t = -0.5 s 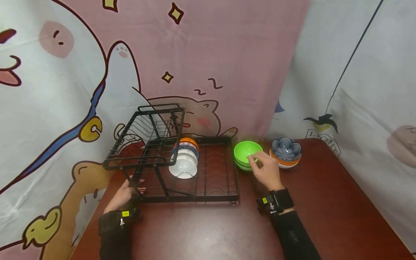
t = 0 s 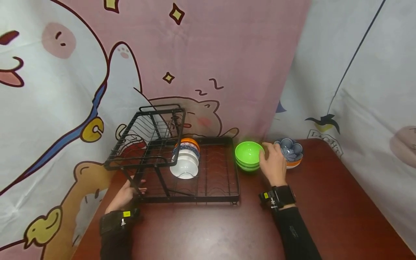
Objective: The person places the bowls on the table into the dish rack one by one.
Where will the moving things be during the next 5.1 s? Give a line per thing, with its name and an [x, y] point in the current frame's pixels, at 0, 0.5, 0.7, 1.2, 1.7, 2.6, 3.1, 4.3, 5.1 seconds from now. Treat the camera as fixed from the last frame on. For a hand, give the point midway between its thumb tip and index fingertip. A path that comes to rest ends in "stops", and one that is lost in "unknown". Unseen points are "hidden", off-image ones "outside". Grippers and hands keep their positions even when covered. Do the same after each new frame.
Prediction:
green plastic bowl: [249, 153] [250, 153] [251, 153] [266, 140] [270, 141] [260, 145] [209, 148] [177, 173] [180, 176]
right hand: [263, 149] [266, 155] [268, 156] [274, 146] [270, 146] [261, 147] [218, 144] [178, 168] [179, 170]

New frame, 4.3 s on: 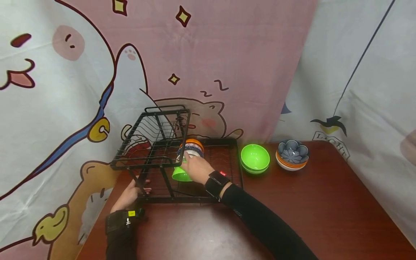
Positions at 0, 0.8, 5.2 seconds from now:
green plastic bowl: [255, 157] [255, 157] [261, 146]
right hand: [182, 168] [184, 170] [276, 140]

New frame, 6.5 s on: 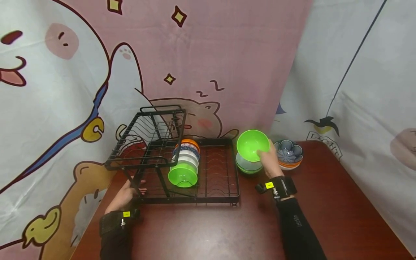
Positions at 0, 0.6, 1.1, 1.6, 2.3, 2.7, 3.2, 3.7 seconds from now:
green plastic bowl: [252, 146] [200, 160] [177, 180] [177, 182] [178, 184] [179, 184] stops
right hand: [260, 145] [210, 154] [180, 178] [180, 182] [180, 180] [180, 177] [215, 147] [253, 147]

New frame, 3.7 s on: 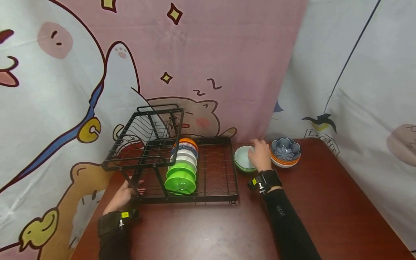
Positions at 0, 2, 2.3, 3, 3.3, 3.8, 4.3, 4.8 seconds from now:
pale blue ceramic bowl: [245, 157] [256, 148] [267, 137] [274, 135] [272, 144] [267, 143] [229, 137] [209, 144]
right hand: [251, 146] [269, 143] [276, 136] [277, 138] [277, 148] [273, 147] [239, 135] [210, 140]

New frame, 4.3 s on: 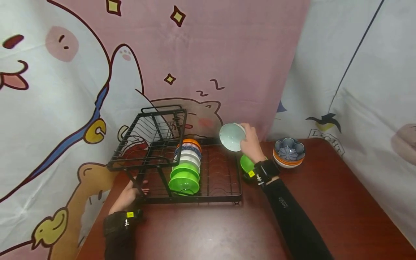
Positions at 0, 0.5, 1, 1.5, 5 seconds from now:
pale blue ceramic bowl: [232, 137] [212, 144] [212, 147] [214, 148] [217, 147]
right hand: [242, 135] [213, 140] stops

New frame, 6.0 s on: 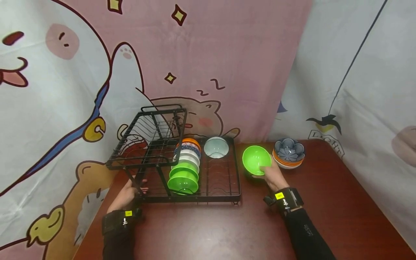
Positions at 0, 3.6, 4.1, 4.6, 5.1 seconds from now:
green plastic bowl: [257, 160] [214, 153] stops
right hand: [262, 161] [216, 147] [216, 147] [224, 143] [259, 129]

